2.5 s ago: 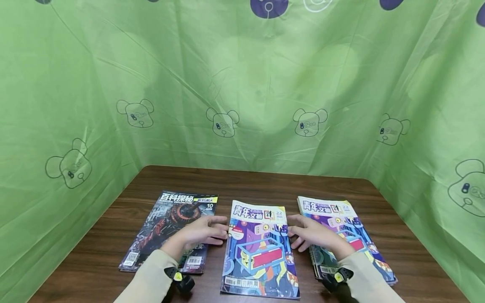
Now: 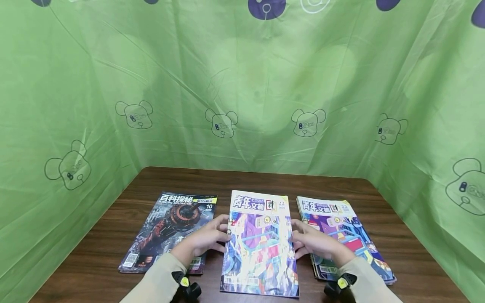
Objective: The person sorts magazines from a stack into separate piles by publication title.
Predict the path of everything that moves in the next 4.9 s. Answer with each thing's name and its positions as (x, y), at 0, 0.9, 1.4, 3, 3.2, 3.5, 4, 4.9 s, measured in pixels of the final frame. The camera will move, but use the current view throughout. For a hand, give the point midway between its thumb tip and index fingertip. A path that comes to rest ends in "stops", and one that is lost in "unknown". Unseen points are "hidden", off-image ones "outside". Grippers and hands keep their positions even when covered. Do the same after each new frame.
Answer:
purple illustrated magazine with white masthead: (260, 242) (274, 239) (290, 238) (335, 233) (339, 233) (343, 235) stops
left hand: (232, 230) (243, 226) (255, 227) (300, 228) (305, 231) (310, 234) stops
right hand: (287, 233) (303, 227) (318, 224) unknown

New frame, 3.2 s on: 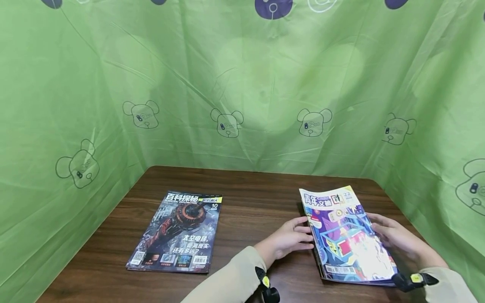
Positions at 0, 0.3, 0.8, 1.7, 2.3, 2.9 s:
right hand: (369, 223) (374, 226) (375, 230) (375, 233) (372, 227) unknown

